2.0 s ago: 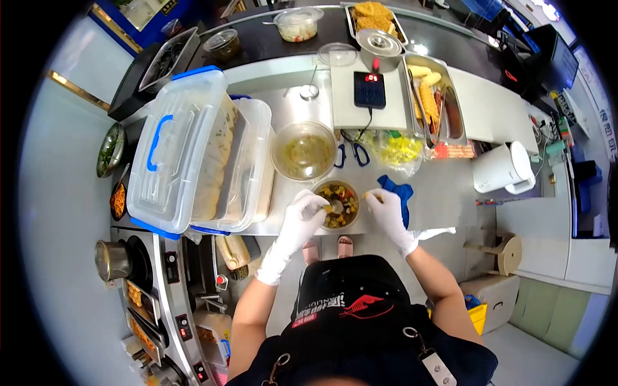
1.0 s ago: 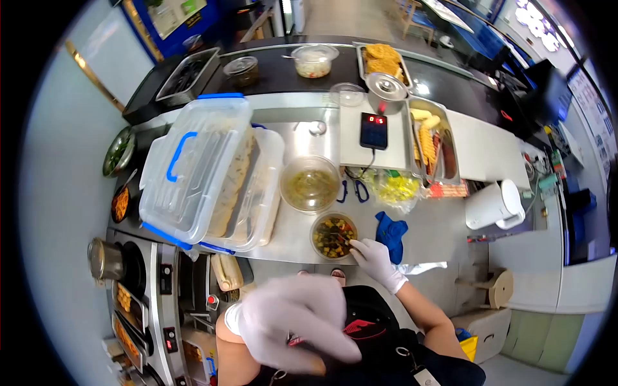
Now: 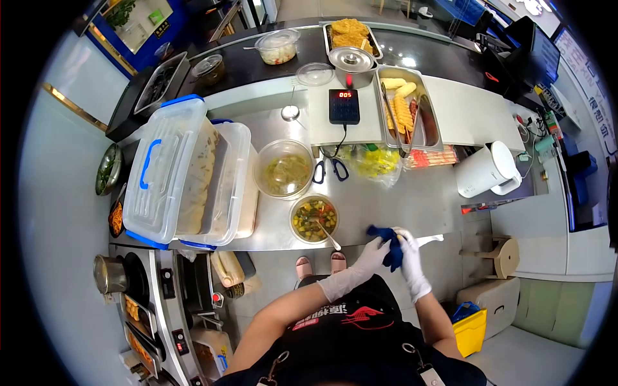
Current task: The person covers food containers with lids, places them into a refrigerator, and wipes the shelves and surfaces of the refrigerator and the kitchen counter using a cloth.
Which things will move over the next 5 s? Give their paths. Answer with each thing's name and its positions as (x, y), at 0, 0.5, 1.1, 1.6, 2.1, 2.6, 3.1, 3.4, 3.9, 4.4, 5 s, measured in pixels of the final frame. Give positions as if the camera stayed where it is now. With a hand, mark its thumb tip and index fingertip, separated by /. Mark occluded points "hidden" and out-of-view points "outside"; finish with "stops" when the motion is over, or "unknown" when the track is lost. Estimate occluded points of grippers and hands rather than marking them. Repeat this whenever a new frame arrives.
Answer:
clear round bowl of diced vegetables: (314, 219) (314, 219) (314, 219) (312, 218) (314, 219) (314, 219) (314, 219) (314, 219) (313, 220) (240, 288) (158, 295)
small metal spoon: (327, 234) (327, 234) (327, 234) (321, 224) (320, 228) (325, 232) (326, 222) (321, 230) (332, 234) (269, 302) (210, 292)
blue cloth: (388, 245) (394, 235) (389, 210) stops
left hand: (390, 243)/(393, 240) (393, 245)/(396, 240) (281, 242)/(280, 236) (294, 232)/(292, 222) (294, 232)/(293, 221) (294, 232)/(293, 222) (295, 231)/(293, 220) (295, 231)/(293, 221) (295, 229)/(294, 214) (226, 295)/(221, 278) (158, 309)/(149, 299)
right hand: (399, 237)/(393, 233) (411, 221)/(405, 229) (357, 243)/(351, 223) (328, 238)/(321, 232) (331, 241)/(325, 233) (339, 245)/(334, 238) (340, 232)/(335, 225) (330, 246)/(324, 234) (357, 224)/(354, 217) (307, 266)/(304, 260) (184, 253)/(187, 248)

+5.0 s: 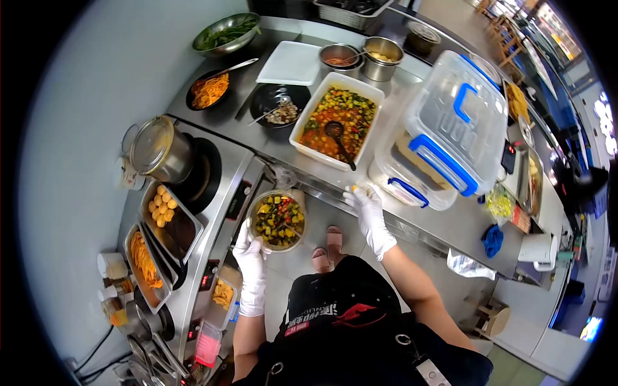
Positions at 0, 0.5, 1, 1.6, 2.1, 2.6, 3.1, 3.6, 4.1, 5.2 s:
clear round bowl of diced vegetables: (277, 221) (278, 188) (272, 176) (269, 171) (267, 174) (269, 171) (271, 168) (274, 168) (280, 162) (273, 167)
small metal spoon: (357, 245) (303, 211) (297, 207) (295, 204) (295, 207) (296, 204) (296, 201) (299, 199) (304, 190) hidden
black ladle: (338, 138) (338, 134) (341, 117) (357, 116) (351, 115) (353, 124) (339, 129) (327, 150) (327, 145) (321, 133)
left hand: (260, 239)/(250, 219) (263, 209)/(255, 189) (257, 196)/(253, 174) (254, 189)/(253, 170) (253, 192)/(254, 172) (257, 188)/(257, 168) (258, 186)/(257, 166) (260, 186)/(258, 166) (266, 177)/(266, 158) (259, 181)/(258, 164)
right hand: (357, 188)/(356, 183) (355, 156)/(355, 154) (344, 142)/(347, 134) (358, 139)/(358, 137) (356, 138)/(356, 136) (355, 151)/(357, 149) (347, 156)/(351, 151) (346, 155)/(345, 155) (351, 155)/(349, 156) (350, 164)/(348, 161)

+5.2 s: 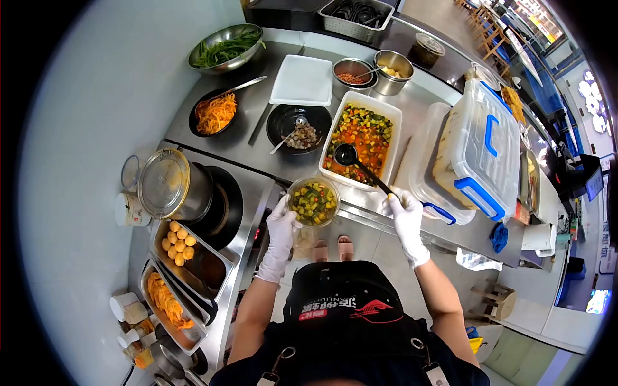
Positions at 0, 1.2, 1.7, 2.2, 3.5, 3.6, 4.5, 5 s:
clear round bowl of diced vegetables: (314, 202) (305, 204) (309, 203) (316, 196) (320, 221) (325, 225) (478, 246) (484, 226)
small metal spoon: hidden (327, 227) (330, 224) hidden hidden hidden (476, 266) (486, 243)
blue cloth: (498, 236) (498, 236) (498, 236) (498, 236) (498, 236) (498, 236) (512, 233) (519, 232)
black ladle: (356, 163) (355, 150) (347, 169) (355, 166) (369, 161) stops
left hand: (293, 214)/(288, 195) (285, 216)/(281, 196) (291, 212)/(286, 194) (297, 207)/(294, 186) (299, 229)/(301, 208) (304, 232)/(305, 211) (471, 245)/(471, 229) (477, 227)/(474, 216)
right hand: (391, 195)/(387, 191) (374, 175)/(375, 169) (379, 180)/(377, 179) (393, 190)/(388, 190) (380, 192)/(380, 187) (387, 197)/(383, 193) (499, 237)/(505, 231) (502, 234)/(505, 234)

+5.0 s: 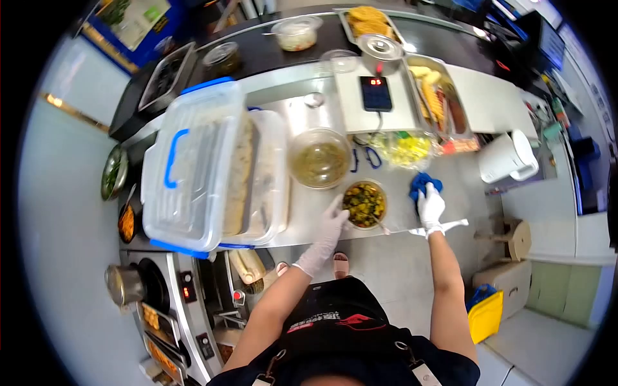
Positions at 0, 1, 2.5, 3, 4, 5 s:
blue cloth: (423, 186) (342, 211) hidden hidden hidden hidden
black ladle: (203, 211) (203, 211) (196, 208) (181, 194) (180, 179) (197, 186)
white rectangular lid: (154, 171) (154, 171) (146, 178) (135, 193) (133, 208) (134, 212)
left hand: (347, 213)/(344, 198) (149, 242)/(152, 238) (134, 202)/(137, 202) (127, 226)/(129, 225) (127, 244)/(130, 242) (129, 246)/(132, 246)
right hand: (421, 191)/(426, 189) (269, 285)/(269, 282) (194, 235)/(194, 226) (180, 224)/(175, 213) (182, 204)/(179, 199) (193, 206)/(194, 204)

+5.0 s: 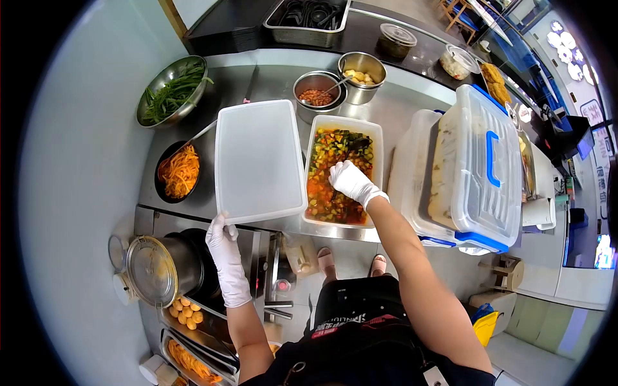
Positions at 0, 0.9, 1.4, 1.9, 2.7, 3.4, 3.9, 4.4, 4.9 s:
black ladle: (340, 157) (340, 132) (333, 136) (356, 144) (352, 161) (350, 175) (346, 174) (346, 174) hidden
white rectangular lid: (260, 161) (249, 159) (252, 158) (256, 161) (254, 168) (258, 182) (286, 182) (277, 155) (349, 177)
left hand: (220, 215)/(226, 216) (213, 217)/(220, 220) (213, 215)/(220, 220) (217, 216)/(223, 222) (216, 222)/(222, 226) (224, 243)/(230, 254) (243, 241)/(249, 243) (239, 223)/(244, 221) (304, 223)/(310, 223)
right hand: (340, 180)/(341, 178) (346, 138)/(348, 134) (342, 156)/(340, 145) (360, 167)/(357, 160) (362, 188)/(360, 183) (352, 202)/(350, 196) (359, 207)/(357, 200) (371, 209)/(369, 194) (396, 254)/(390, 247)

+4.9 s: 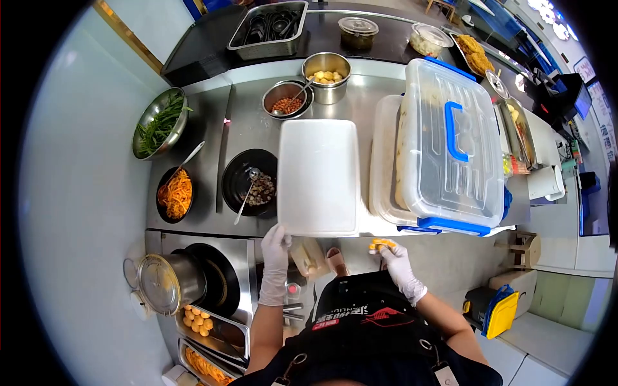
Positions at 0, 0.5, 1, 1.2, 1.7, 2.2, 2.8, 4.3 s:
blue cloth: (507, 201) (507, 201) (507, 201) (507, 201) (508, 195) (507, 207) (517, 261) (527, 208)
white rectangular lid: (318, 178) (320, 172) (338, 183) (320, 210) hidden hidden hidden (327, 199)
left hand: (282, 227)/(288, 226) (290, 224)/(287, 222) (285, 216)/(285, 214) (280, 216)/(278, 219) (306, 267)/(307, 264) (396, 267)/(395, 271) (508, 261)/(506, 256) (463, 256)/(460, 256)
right hand: (380, 247)/(374, 241) (399, 248)/(393, 246) (503, 245)/(502, 239) (514, 220)/(517, 215) (504, 197)/(504, 193) (505, 207)/(505, 207) (495, 268)/(492, 263) (526, 202)/(530, 201)

